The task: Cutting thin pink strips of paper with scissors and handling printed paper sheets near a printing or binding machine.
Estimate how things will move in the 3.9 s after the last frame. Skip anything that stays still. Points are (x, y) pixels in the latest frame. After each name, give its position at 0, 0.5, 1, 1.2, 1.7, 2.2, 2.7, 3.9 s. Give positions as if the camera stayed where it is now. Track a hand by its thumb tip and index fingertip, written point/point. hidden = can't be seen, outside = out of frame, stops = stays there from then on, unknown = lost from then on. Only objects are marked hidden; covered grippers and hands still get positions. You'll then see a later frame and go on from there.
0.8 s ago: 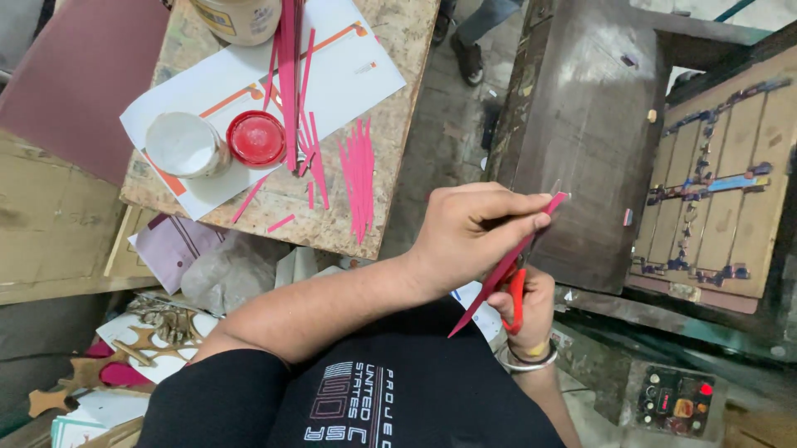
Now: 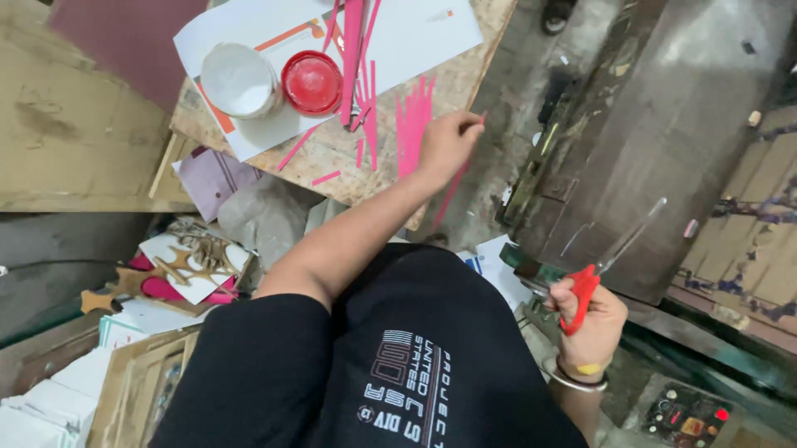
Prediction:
red-handled scissors: (601, 266) (582, 293) (574, 272) (565, 255) (571, 267) (581, 279) (661, 282) (585, 299)
thin pink paper strip: hidden hidden (406, 104) (488, 146) (568, 280) (586, 302) (666, 238) (611, 329)
left hand: (478, 129)/(477, 122) (397, 101)/(398, 99) (412, 49)/(406, 38) (499, 75)/(492, 72) (621, 226)/(637, 207) (632, 259)/(651, 242) (572, 368)/(596, 375) (664, 302)/(676, 283)
right hand: (556, 288)/(558, 289) (543, 307)/(545, 310) (538, 289)/(536, 294) (533, 287)/(528, 279) (534, 306)/(532, 282) (532, 304)/(539, 302) (599, 304)/(588, 289) (535, 321)/(541, 317)

